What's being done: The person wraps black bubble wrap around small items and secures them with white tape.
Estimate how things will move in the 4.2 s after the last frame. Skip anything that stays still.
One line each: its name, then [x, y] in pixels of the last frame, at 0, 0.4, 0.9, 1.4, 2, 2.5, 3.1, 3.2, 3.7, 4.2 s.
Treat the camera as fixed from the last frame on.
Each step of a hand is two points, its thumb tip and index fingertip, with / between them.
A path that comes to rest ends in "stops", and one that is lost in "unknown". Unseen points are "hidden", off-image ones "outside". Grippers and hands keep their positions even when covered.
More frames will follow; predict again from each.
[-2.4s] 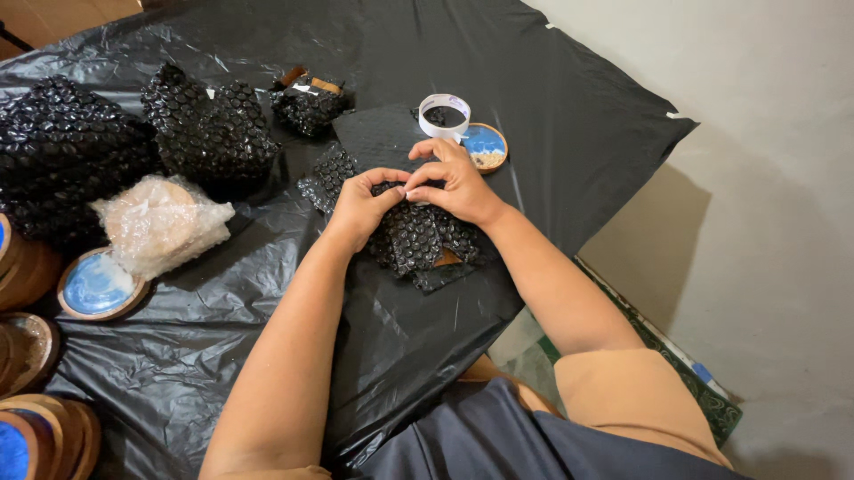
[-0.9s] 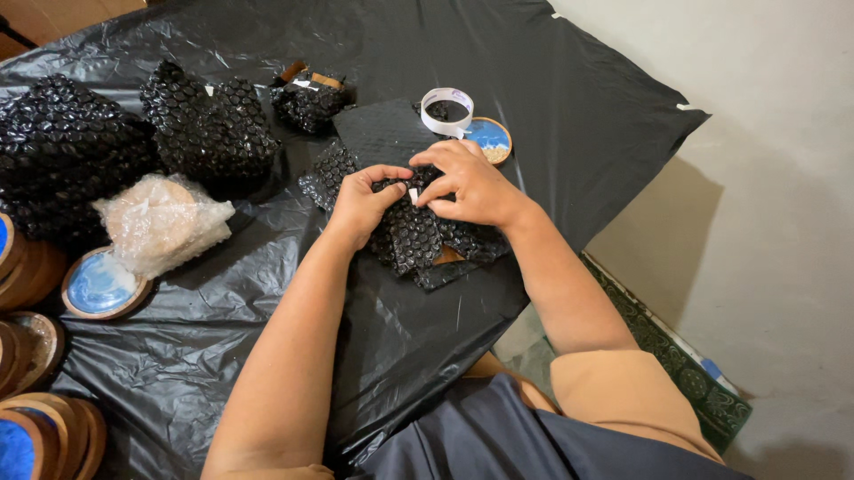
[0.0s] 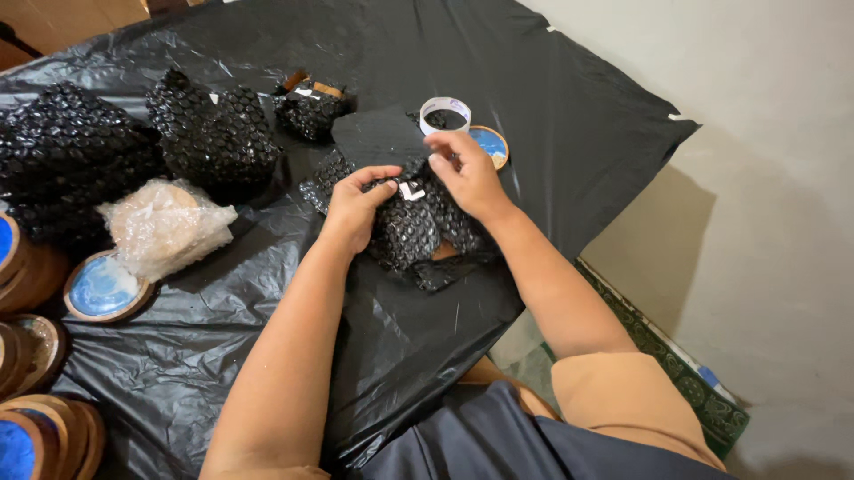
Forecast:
black bubble-wrapped wooden item: [419, 221] [388, 162] [406, 163] [416, 211] [420, 201] [417, 204] [427, 207] [427, 207] [422, 210] [423, 215]
left hand: [399, 185]/[399, 168] [342, 154]/[331, 141] [360, 158]/[335, 140] [416, 193]/[412, 182] [420, 179]/[411, 169] [393, 164]/[405, 166] [406, 169]/[412, 173] [419, 175]/[415, 169] [417, 189]/[415, 168] [414, 191]/[415, 181]
right hand: [430, 157]/[424, 139] [469, 142]/[417, 145] [425, 167]/[427, 158] [424, 194]/[433, 193] [422, 183]/[422, 160] [449, 168]/[443, 161] [416, 177]/[427, 161] [418, 177]/[431, 164] [429, 186]/[420, 159] [445, 185]/[432, 184]

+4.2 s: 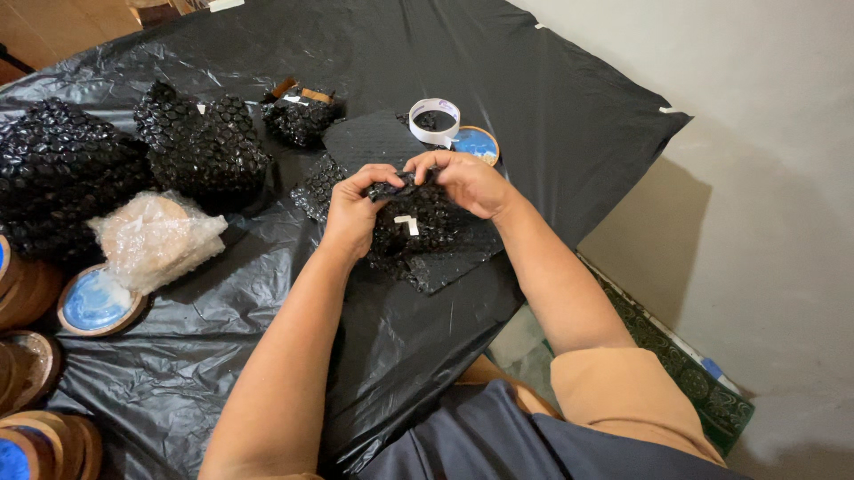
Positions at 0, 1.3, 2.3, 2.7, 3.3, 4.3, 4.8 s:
white tape roll: [434, 120] [434, 120] [434, 125] [429, 111] [483, 99] [396, 140] [383, 152]
left hand: [401, 192]/[401, 182] [400, 195]/[394, 171] [394, 195]/[385, 193] [383, 181]/[386, 201] [377, 179]/[382, 200] [390, 192]/[385, 194] [396, 178]/[389, 164]
right hand: [431, 185]/[419, 185] [408, 193]/[408, 178] [455, 142]/[445, 137] [445, 133]/[437, 132] [483, 121]/[480, 123] [421, 163]/[411, 156] [416, 167]/[398, 163]

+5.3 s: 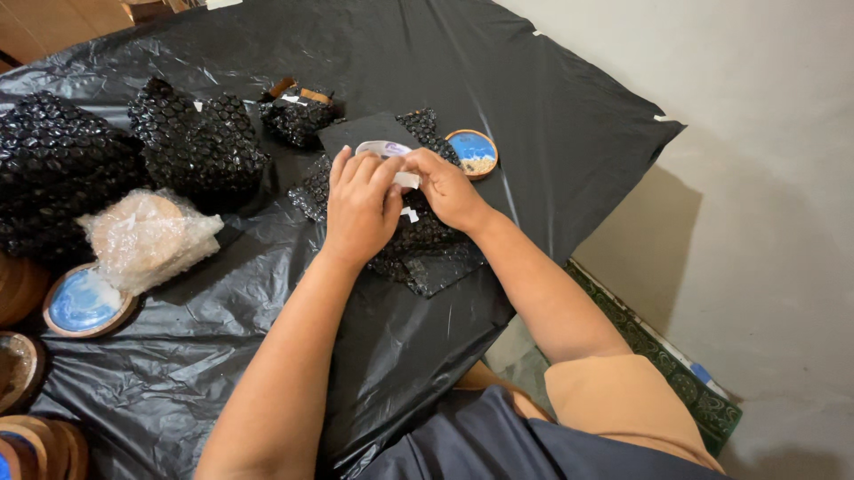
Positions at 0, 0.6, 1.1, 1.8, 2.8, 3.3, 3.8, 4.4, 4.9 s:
white tape roll: [386, 160] [379, 160] [374, 166] [368, 168] [371, 173] [368, 172] [376, 171] [370, 173] [386, 154]
small piece of white tape: hidden hidden hidden hidden hidden hidden [412, 176] [413, 167] [405, 123]
left hand: [395, 185]/[401, 158] [397, 184]/[403, 174] [394, 185]/[400, 175] [392, 184]/[400, 168] [403, 192]/[399, 188] [403, 185]/[407, 187] [403, 181]/[403, 182] [403, 181]/[401, 182] [410, 185]/[411, 184]
right hand: [414, 170]/[395, 170] [413, 165]/[411, 154] [409, 181]/[411, 177] [412, 178]/[415, 181] [410, 188]/[412, 184] [411, 178]/[409, 182] [414, 167]/[412, 167] [415, 165]/[415, 161] [423, 174]/[410, 124]

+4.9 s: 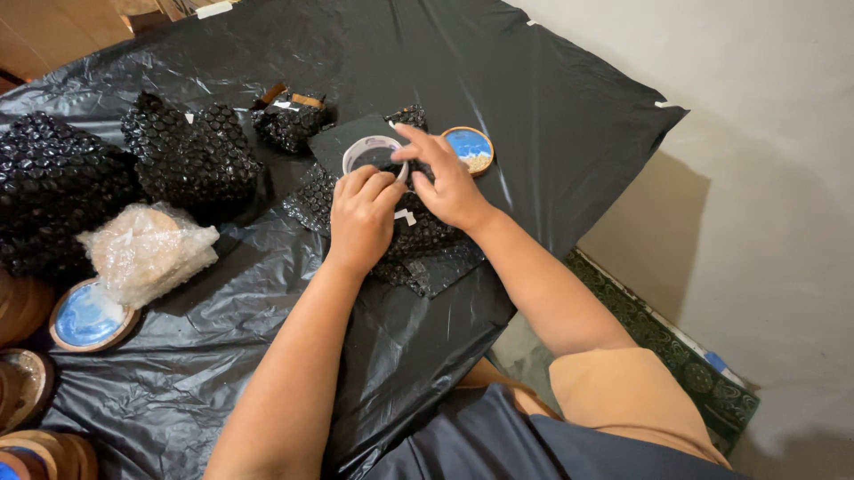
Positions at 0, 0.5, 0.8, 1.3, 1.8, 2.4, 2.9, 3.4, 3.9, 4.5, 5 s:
black bubble-wrapped wooden item: [415, 221] [415, 221] [415, 221] [415, 221] [415, 221] [415, 221] [409, 214] [399, 213] [401, 212] [401, 218] [404, 222]
white tape roll: [375, 159] [392, 144] [389, 147] [385, 151] [381, 157] [383, 160] [412, 133] [441, 143] stops
small piece of white tape: [394, 125] hidden hidden hidden hidden hidden hidden hidden [400, 131] [411, 116] [412, 141]
left hand: [401, 188]/[402, 187] [377, 179]/[373, 150] [378, 178]/[390, 156] [390, 194]/[402, 174] [387, 185]/[403, 184] [396, 187]/[374, 149] [380, 182]/[381, 173] [380, 199]/[345, 180] [380, 198]/[357, 175] [376, 195]/[375, 186] [386, 203]/[375, 185]
right hand: [415, 176]/[398, 127] [415, 165]/[409, 121] [412, 166]/[406, 126] [407, 171]/[402, 134] [408, 177]/[400, 148] [404, 184]/[400, 157] [423, 151]/[427, 128] [443, 158]/[442, 126] [401, 199]/[402, 132] [393, 200]/[411, 121] [403, 197]/[414, 135]

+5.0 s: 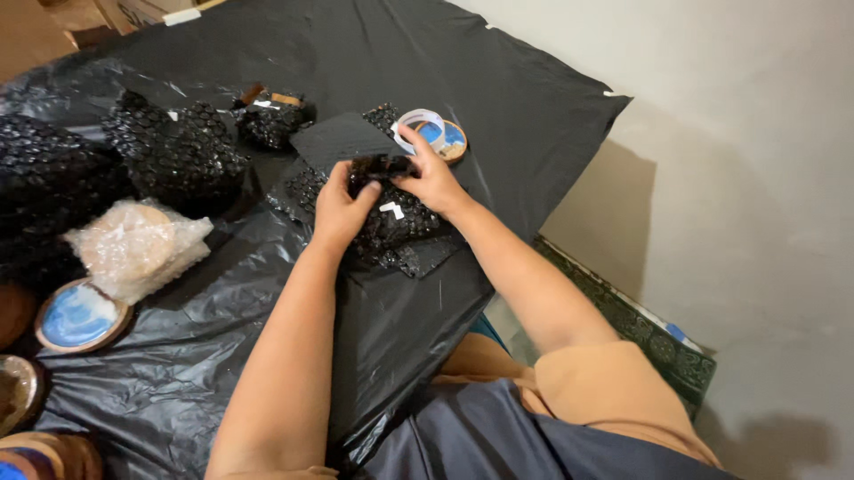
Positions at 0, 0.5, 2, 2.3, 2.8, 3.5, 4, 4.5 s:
small piece of white tape: [396, 127] [385, 137] [393, 193] [392, 194] [389, 192] [390, 188] hidden hidden
left hand: [376, 186]/[364, 170] [375, 193]/[379, 174] [380, 200]/[375, 196] stops
right hand: [391, 180]/[398, 121] [397, 188]/[389, 135] [393, 187]/[393, 188] [390, 188]/[392, 190] [388, 197]/[391, 188] [389, 202]/[383, 164] [402, 194]/[401, 196] [406, 193]/[396, 194]

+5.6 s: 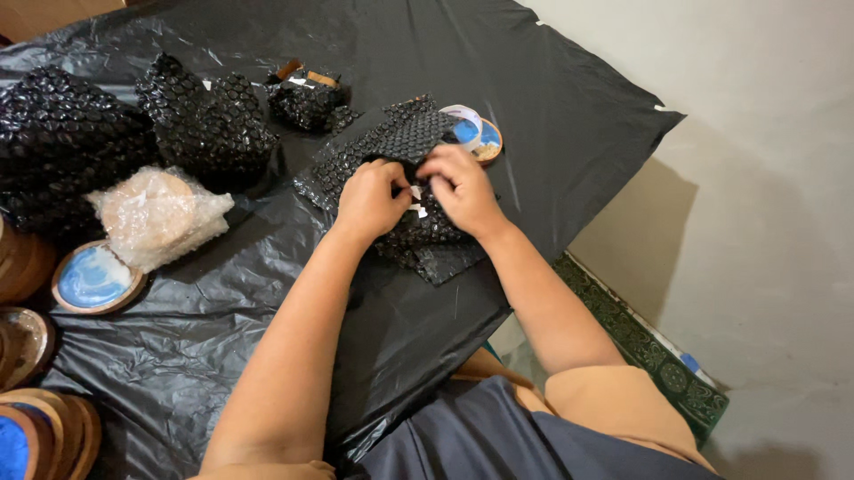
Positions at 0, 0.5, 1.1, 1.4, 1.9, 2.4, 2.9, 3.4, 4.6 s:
small piece of white tape: [415, 192] [415, 192] [415, 192] [416, 187] [417, 174] [417, 188] hidden hidden hidden
left hand: [409, 194]/[402, 190] [417, 210]/[404, 191] [405, 179]/[399, 178] [417, 218]/[406, 192] [401, 194]/[405, 175] [408, 196]/[407, 187] stops
right hand: [433, 176]/[418, 175] [432, 186]/[428, 171] [427, 184]/[435, 177] [413, 216]/[421, 203] [426, 195]/[420, 164] [420, 196]/[422, 187] [422, 186]/[426, 181] stops

